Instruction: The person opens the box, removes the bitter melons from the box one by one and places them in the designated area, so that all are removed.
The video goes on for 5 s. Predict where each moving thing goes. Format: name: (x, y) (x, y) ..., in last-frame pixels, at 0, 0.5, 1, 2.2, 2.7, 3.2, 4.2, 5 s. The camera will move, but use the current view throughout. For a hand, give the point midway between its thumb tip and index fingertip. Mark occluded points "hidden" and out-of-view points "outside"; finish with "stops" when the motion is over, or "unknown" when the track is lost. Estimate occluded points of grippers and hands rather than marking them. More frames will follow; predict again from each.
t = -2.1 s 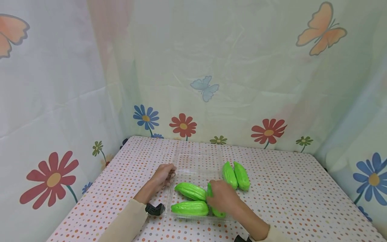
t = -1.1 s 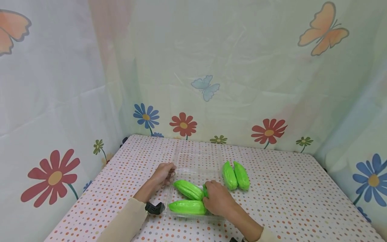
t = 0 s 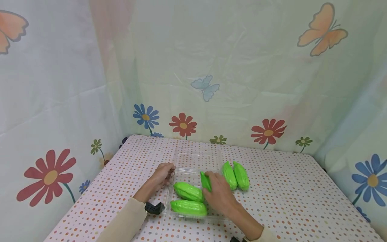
green bitter melon: (208, 186) (210, 181) (214, 177) (234, 167) (240, 166) (247, 167) (253, 172) (252, 175)
right hand: (212, 181) (215, 174) (221, 170) (241, 161) (248, 160) (257, 159) (261, 163) (259, 165)

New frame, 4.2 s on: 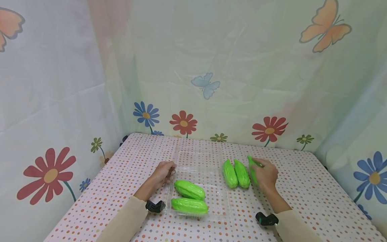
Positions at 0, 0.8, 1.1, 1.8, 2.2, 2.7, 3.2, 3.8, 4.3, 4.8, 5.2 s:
right hand: (262, 161) (260, 163) (262, 162) (265, 158) (256, 156) (242, 156) (228, 161) (207, 174) (197, 179) (193, 182) (189, 186)

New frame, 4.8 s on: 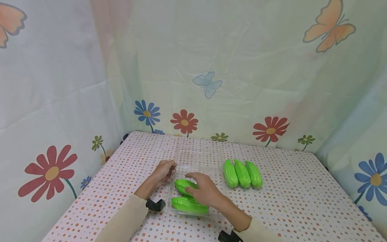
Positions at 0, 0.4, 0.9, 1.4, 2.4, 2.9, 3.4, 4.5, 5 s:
green bitter melon: (189, 188) (188, 189) (189, 188) (188, 187) (188, 187) (188, 184) (188, 180) (191, 175) (196, 175)
right hand: (194, 181) (189, 186) (189, 186) (191, 187) (191, 186) (192, 180) (192, 173) (196, 168) (201, 168)

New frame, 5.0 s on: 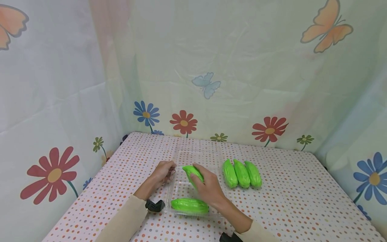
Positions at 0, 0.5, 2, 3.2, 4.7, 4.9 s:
green bitter melon: (195, 175) (204, 175) (242, 157) (264, 160) (264, 173) (264, 173)
right hand: (201, 168) (210, 167) (251, 149) (274, 150) (272, 163) (272, 164)

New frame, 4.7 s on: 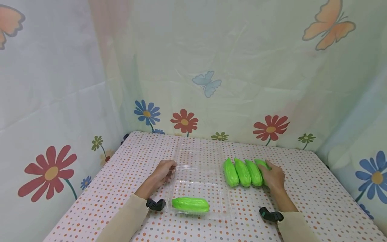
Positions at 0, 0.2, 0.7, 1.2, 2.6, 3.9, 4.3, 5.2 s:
right hand: (273, 162) (274, 163) (276, 161) (276, 155) (226, 162) (194, 201) (193, 199) (192, 199)

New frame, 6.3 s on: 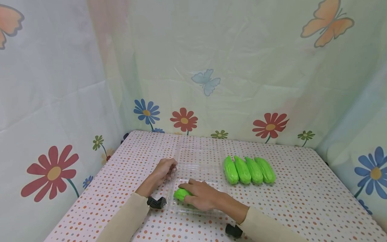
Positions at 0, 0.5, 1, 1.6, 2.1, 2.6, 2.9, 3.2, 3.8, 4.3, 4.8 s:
green bitter melon: (190, 197) (190, 192) (193, 182) (200, 174) (209, 169) (217, 162) (226, 159) (230, 159) (243, 154) (252, 152) (259, 152)
right hand: (189, 192) (189, 188) (193, 179) (200, 170) (211, 166) (220, 158) (229, 154) (234, 153) (250, 148) (259, 147) (266, 146)

